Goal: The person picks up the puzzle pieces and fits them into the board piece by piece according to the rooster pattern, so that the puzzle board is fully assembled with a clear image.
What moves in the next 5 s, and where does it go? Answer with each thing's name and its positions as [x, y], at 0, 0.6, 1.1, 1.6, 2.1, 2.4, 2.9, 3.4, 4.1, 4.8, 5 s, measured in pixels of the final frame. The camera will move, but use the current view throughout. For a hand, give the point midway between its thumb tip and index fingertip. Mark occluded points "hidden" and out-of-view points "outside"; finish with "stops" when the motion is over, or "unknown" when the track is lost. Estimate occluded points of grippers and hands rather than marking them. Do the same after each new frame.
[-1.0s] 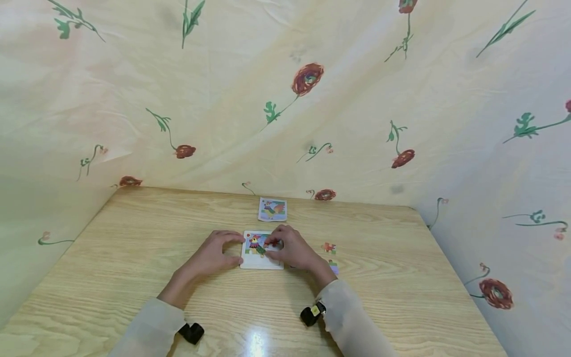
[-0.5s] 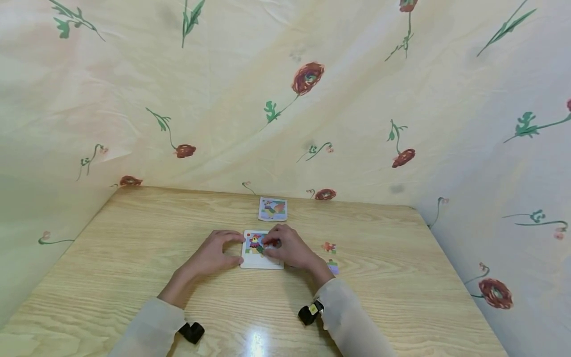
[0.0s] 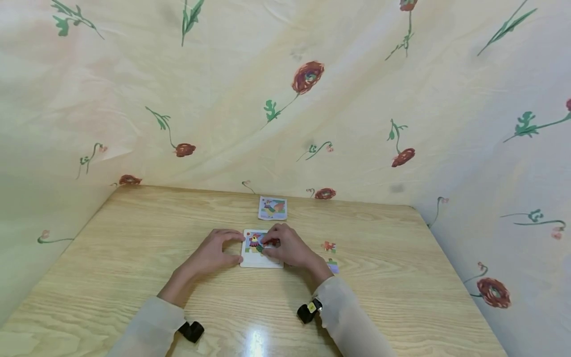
orange rooster tail puzzle piece: [329, 247] [329, 247] [329, 247] [329, 247] [329, 246] [328, 246] [329, 246] [324, 246] [308, 244] [287, 244] [281, 246]
right hand: [271, 248] [279, 245] [311, 241] [333, 240] [344, 246] [343, 248] [343, 249] [339, 250] [322, 247] [299, 247] [294, 248]

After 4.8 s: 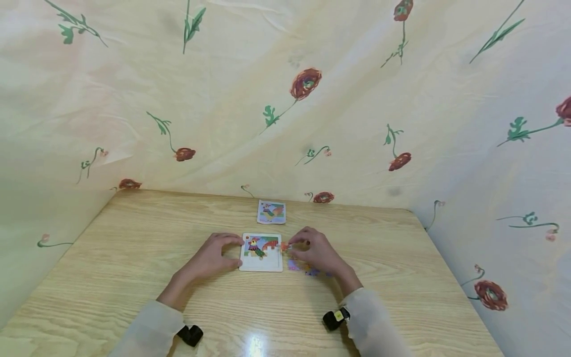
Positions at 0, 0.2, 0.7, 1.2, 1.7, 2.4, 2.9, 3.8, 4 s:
orange rooster tail puzzle piece: [285, 247] [279, 249] [273, 250] stops
right hand: [298, 250] [292, 251] [286, 253] [284, 252] [283, 252] [278, 252] [278, 252] [305, 261] [306, 264]

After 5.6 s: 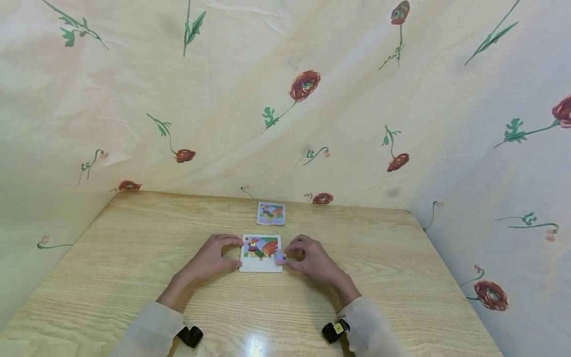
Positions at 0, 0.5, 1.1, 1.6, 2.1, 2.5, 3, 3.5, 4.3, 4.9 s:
purple corner puzzle piece: [280, 259] [266, 257] [257, 260] [250, 261] stops
right hand: [292, 260] [279, 258] [269, 261] [263, 263] [261, 264] [261, 263] [258, 262] [258, 262] [278, 258] [317, 265]

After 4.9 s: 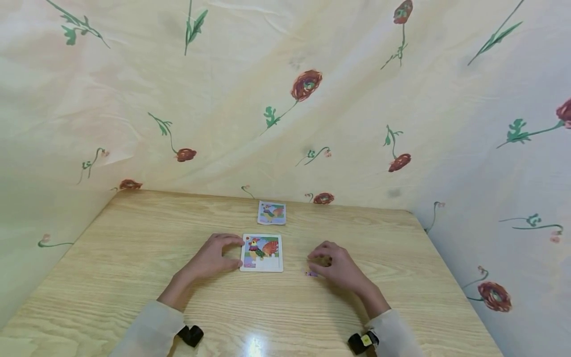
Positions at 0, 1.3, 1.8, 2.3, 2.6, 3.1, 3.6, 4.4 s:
yellow and purple puzzle piece: [311, 273] [311, 270] [300, 265] [287, 263] [275, 262] [264, 263] stops
right hand: [317, 265] [323, 273] [312, 268] [300, 265] [289, 264] [277, 266] [275, 266] [272, 264]

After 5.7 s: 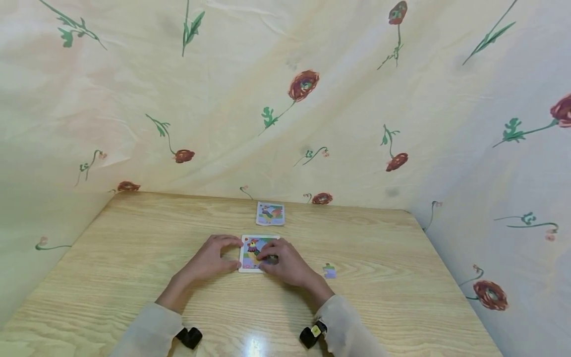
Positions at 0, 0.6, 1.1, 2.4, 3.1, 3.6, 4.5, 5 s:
green and purple puzzle piece: [329, 272] hidden hidden [330, 271] [322, 267] [309, 264] [289, 262] [276, 262]
right hand: [267, 263] [289, 258] [321, 264] [341, 273] [333, 268] [321, 265] [299, 263] [288, 263]

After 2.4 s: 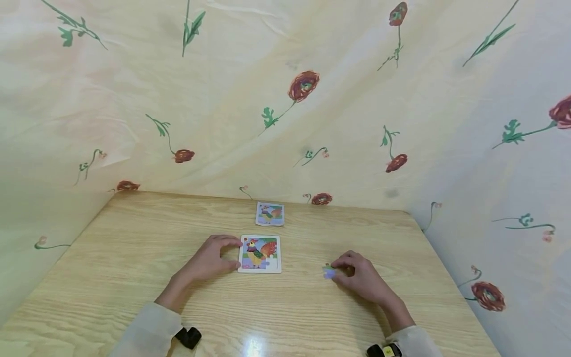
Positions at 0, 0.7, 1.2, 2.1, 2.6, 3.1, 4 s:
green and purple puzzle piece: [329, 272] [322, 267] [309, 264] [288, 262] [275, 263] stops
right hand: [340, 273] [333, 269] [321, 266] [298, 263] [288, 264] [284, 265] [282, 263]

